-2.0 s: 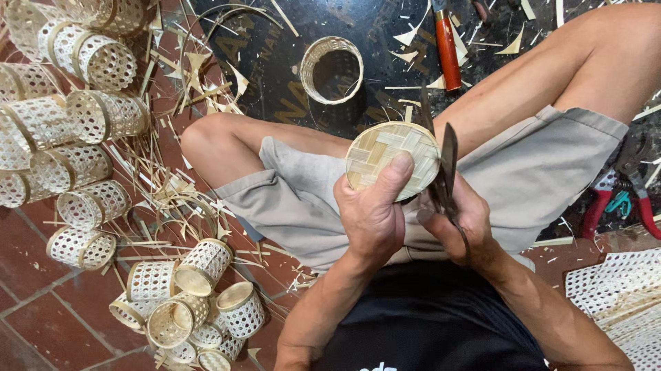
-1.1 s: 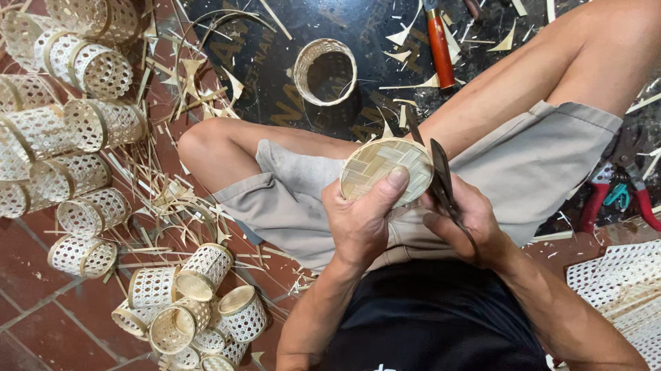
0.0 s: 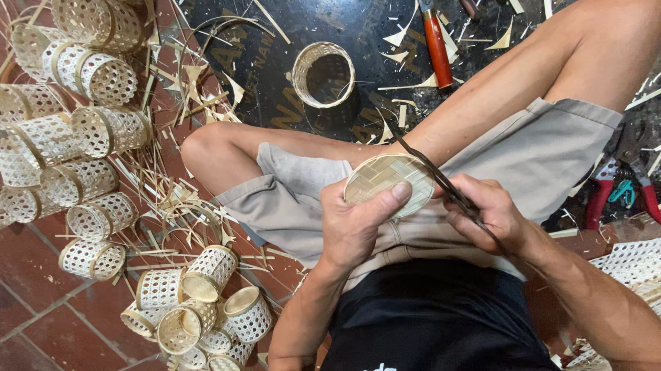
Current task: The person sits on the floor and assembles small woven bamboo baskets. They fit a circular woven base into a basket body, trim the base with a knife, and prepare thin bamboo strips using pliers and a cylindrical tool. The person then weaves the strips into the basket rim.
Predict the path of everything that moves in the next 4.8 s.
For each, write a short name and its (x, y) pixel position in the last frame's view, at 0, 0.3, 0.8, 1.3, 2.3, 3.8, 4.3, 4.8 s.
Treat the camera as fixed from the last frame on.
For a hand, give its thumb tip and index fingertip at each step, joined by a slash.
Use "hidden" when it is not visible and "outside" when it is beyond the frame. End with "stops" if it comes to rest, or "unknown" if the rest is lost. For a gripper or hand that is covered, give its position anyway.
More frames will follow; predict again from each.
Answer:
dark metal scissors: (452, 192) (452, 190) (460, 197) (456, 193) (458, 173) (640, 185) hidden hidden
pale woven bamboo disc: (389, 185) (395, 188) (391, 199) (395, 196) (374, 176) (416, 122) (431, 123) (490, 39)
yellowish woven bamboo disc: hidden hidden hidden hidden hidden hidden (405, 121) (372, 111)
left hand: (400, 191)/(407, 176) (409, 195)/(413, 180) (404, 205)/(408, 196) (407, 204)/(412, 193) (385, 180)/(390, 163) (373, 130)/(409, 105) (400, 133)/(419, 112) (330, 124)/(360, 97)
right hand: (447, 210)/(436, 194) (448, 213)/(440, 193) (455, 215)/(443, 184) (456, 215)/(438, 184) (453, 202)/(433, 174) (610, 208)/(636, 208) (587, 137)/(585, 124) (526, 31)/(526, 26)

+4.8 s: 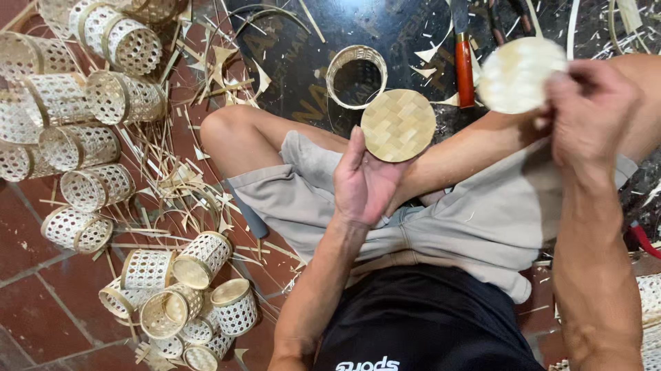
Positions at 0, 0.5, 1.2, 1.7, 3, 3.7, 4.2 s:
pale woven bamboo disc: (522, 75) (377, 12) outside stops
yellowish woven bamboo disc: (398, 125) (375, 148) (351, 82) (351, 73) (348, 56) stops
cylindrical woven basket body: (356, 76) (356, 76) (356, 76) (356, 76) (347, 53) stops
left hand: (356, 131)/(388, 109) (359, 152)/(352, 133) (330, 82)/(325, 69) (327, 79)/(324, 70) (339, 79)/(321, 57) (339, 69)/(320, 50) (339, 69)/(319, 50)
right hand: (550, 73)/(550, 69) (400, 1)/(400, 1) (376, 73)/(376, 68) (377, 60)/(378, 59) (364, 65)/(369, 42) (355, 59)/(369, 42) (347, 62)/(370, 44)

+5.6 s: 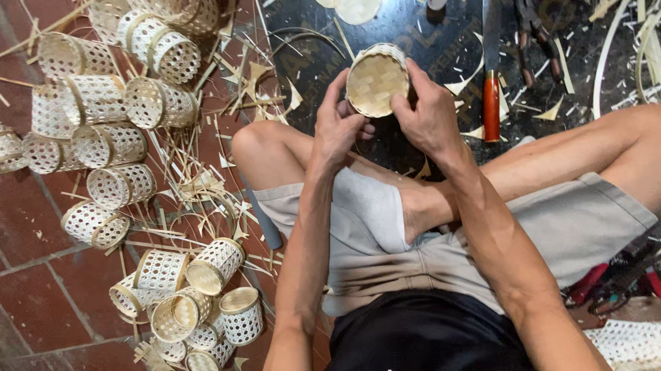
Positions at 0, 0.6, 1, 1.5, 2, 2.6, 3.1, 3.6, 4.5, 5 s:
pale woven bamboo disc: (357, 7) (357, 7) (357, 7) (357, 7) outside (601, 24) hidden hidden hidden hidden
yellowish woven bamboo disc: (376, 85) (382, 96) (383, 100) (391, 106) (400, 122) (376, 138) (401, 120) (408, 118) (408, 131) (400, 104)
cylindrical woven basket body: (378, 78) (382, 94) (383, 97) (391, 104) (400, 122) (379, 140) (402, 120) (408, 115) (409, 122) (400, 101)
left hand: (367, 116)/(350, 71) (364, 115)/(356, 77) (360, 105)/(361, 74) (372, 93)/(370, 77) (386, 98)/(386, 87) (371, 122)/(374, 107) (391, 100)/(391, 84) (386, 106)/(388, 96) (401, 106)/(394, 103) (378, 91)/(375, 79)
right hand: (400, 91)/(408, 55) (387, 116)/(405, 94) (399, 95)/(413, 85) (414, 94)/(420, 90) (361, 17)/outside (595, 31)/(610, 18) outside (417, 91)/(419, 88) (415, 104)/(419, 98) (415, 96)/(418, 79)

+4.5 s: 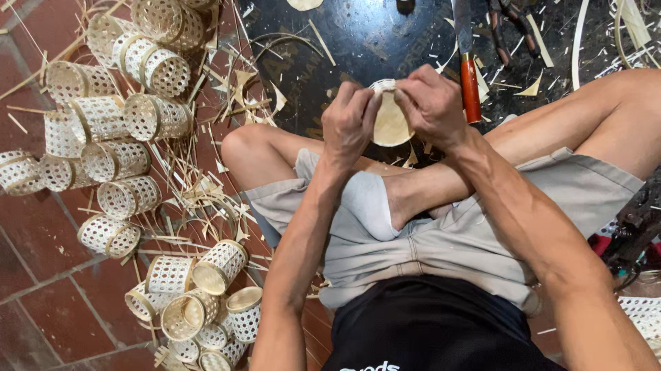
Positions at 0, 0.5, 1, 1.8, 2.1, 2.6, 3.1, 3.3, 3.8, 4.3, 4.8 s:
yellowish woven bamboo disc: (390, 117) (382, 93) (385, 102) (390, 102) (391, 104) (390, 109) (389, 108) (389, 106) (390, 94) stops
cylindrical woven basket body: (390, 109) (382, 90) (385, 98) (391, 100) (391, 102) (388, 107) (387, 106) (387, 104) (389, 96) stops
left hand: (379, 94)/(373, 92) (358, 82)/(355, 71) (363, 92)/(365, 81) (373, 119)/(365, 89) (373, 120)/(369, 89) (366, 117)/(363, 85) (368, 125)/(356, 112) (367, 122)/(356, 118) (355, 107)/(354, 112) (370, 128)/(368, 131) (400, 163)/(398, 154)
right hand: (394, 90)/(397, 84) (394, 83)/(397, 66) (381, 84)/(388, 61) (392, 125)/(411, 71) (390, 130)/(412, 67) (382, 131)/(406, 78) (401, 112)/(404, 92) (402, 110)/(410, 106) (442, 63)/(448, 67) (612, 55)/(627, 58) outside

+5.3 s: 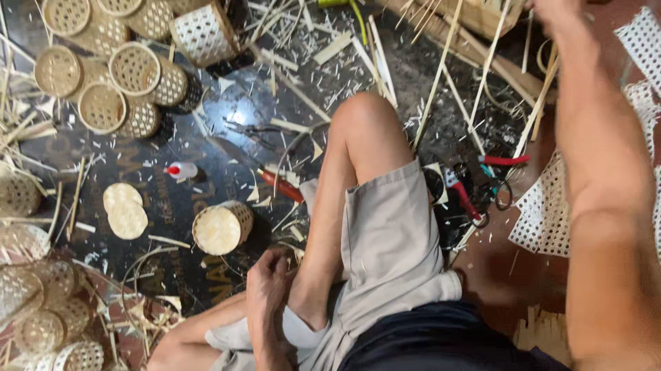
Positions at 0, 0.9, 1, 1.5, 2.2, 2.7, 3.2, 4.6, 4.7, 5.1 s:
bunch of long thin bamboo strips: hidden hidden hidden (381, 85) (266, 124) (284, 149) (233, 160) (251, 145) (247, 148) (274, 135)
left hand: (282, 257)/(282, 251) (280, 245)/(277, 241) (280, 246)/(277, 241) (279, 249)/(283, 245) (369, 238)/(371, 225) (345, 235)/(345, 229) (328, 248)/(331, 242) (280, 203)/(278, 191) (275, 198)/(273, 187) (288, 194)/(285, 186)

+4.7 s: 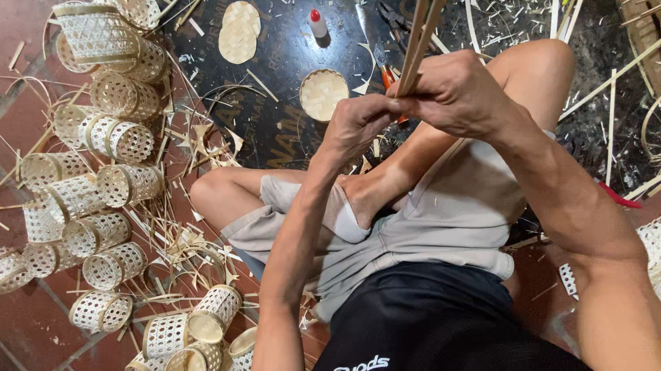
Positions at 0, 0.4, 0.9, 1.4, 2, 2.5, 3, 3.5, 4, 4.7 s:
bunch of long thin bamboo strips: (417, 46) (427, 56) (412, 34) (401, 30) (378, 56) (374, 116) (384, 130) (387, 146) (394, 138) (388, 152)
red-handled pruning shears: (616, 196) (616, 196) (616, 196) (616, 196) (616, 196) (616, 196) (616, 196) (616, 196) (578, 192) (591, 198)
left hand: (394, 116)/(401, 104) (389, 123)/(393, 114) (387, 116)/(394, 105) (394, 103)/(395, 84) (382, 82)/(385, 76) (338, 172)/(329, 177) (350, 184)/(350, 184) (364, 184)/(358, 188) (371, 169)/(361, 173) (371, 185)/(370, 185)
right hand: (396, 103)/(397, 91) (394, 117)/(392, 107) (389, 106)/(387, 97) (387, 116)/(383, 107) (369, 126)/(365, 122) (563, 196)/(588, 192) (553, 220)/(581, 211) (613, 165)/(627, 152) (567, 204)/(605, 184) (585, 220)/(587, 198)

